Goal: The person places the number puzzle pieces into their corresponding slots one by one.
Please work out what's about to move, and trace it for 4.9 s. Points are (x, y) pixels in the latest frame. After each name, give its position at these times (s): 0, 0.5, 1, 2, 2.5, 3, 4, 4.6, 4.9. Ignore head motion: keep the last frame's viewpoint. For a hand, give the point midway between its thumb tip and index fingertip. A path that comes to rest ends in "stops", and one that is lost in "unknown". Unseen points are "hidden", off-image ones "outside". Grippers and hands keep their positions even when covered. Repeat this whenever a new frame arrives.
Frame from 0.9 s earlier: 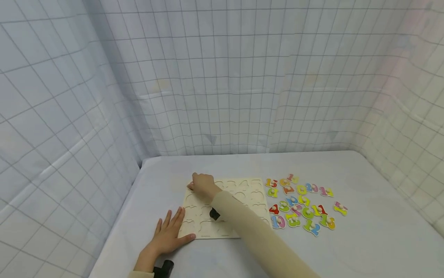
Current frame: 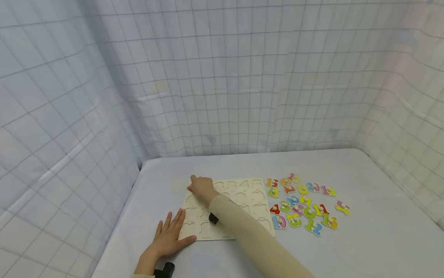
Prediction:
red-orange number 1 puzzle piece: (289, 188) (289, 188) (289, 188) (289, 188) (289, 188) (289, 188) (289, 188) (264, 182) (236, 181)
right hand: (184, 186) (187, 188) (228, 170) (286, 199) (290, 207) (312, 199) (282, 189) (257, 182) (230, 181)

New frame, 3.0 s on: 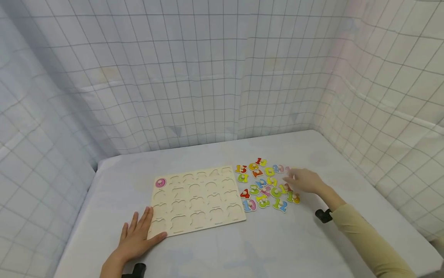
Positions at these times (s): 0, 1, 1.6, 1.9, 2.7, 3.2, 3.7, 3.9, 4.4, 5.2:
red-orange number 1 puzzle piece: (257, 173) (257, 173) (233, 171) (206, 173) (174, 181) stops
right hand: (278, 182) (251, 175) (227, 171) (200, 173) (168, 180) (165, 180) (166, 181) (167, 180) (199, 172) (252, 177)

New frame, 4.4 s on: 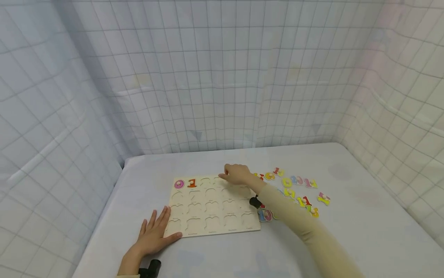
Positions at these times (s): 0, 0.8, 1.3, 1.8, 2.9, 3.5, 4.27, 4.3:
blue number 2 puzzle piece: (278, 194) (278, 194) (277, 194) (277, 193) (216, 180) (204, 181) stops
right hand: (216, 176) (270, 185) (273, 194) (271, 194) (210, 180) (199, 181) stops

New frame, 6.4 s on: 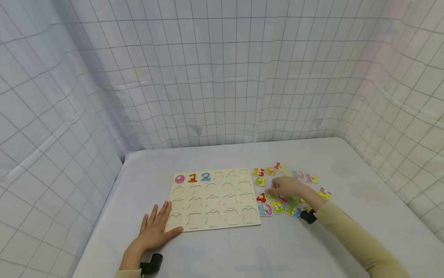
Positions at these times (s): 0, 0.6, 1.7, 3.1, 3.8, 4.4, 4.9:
green number 3 puzzle piece: (271, 195) (270, 195) (222, 175) stops
right hand: (263, 192) (263, 193) (215, 174) (211, 176) (247, 170) (255, 194) (254, 199)

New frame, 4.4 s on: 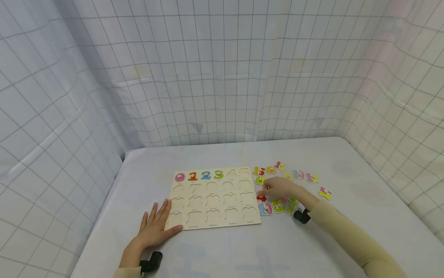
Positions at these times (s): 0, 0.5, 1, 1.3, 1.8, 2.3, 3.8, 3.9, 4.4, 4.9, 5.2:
red number 4 puzzle piece: (262, 198) (263, 195) (254, 183) (240, 177) (232, 174) stops
yellow number 5 puzzle piece: (290, 187) (290, 187) (290, 187) (290, 187) (290, 187) (290, 187) (290, 187) (290, 187) (290, 187) (290, 187) (283, 179)
right hand: (255, 193) (254, 198) (246, 184) (232, 177) (224, 175) (225, 175) (289, 160) (292, 162) (285, 181) (284, 188) (277, 179)

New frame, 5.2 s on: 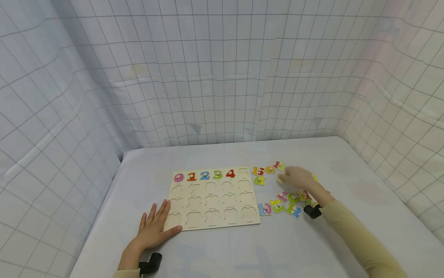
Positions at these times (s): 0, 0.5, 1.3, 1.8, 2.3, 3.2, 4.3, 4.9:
yellow number 5 puzzle piece: (282, 180) (248, 172) (242, 172) stops
green number 6 puzzle piece: (293, 198) (293, 198) (293, 198) (293, 198) (293, 198) (292, 196) (221, 180) (180, 187)
right hand: (275, 179) (243, 171) (235, 172) (254, 164) (280, 185) (285, 197) (214, 183) (174, 190)

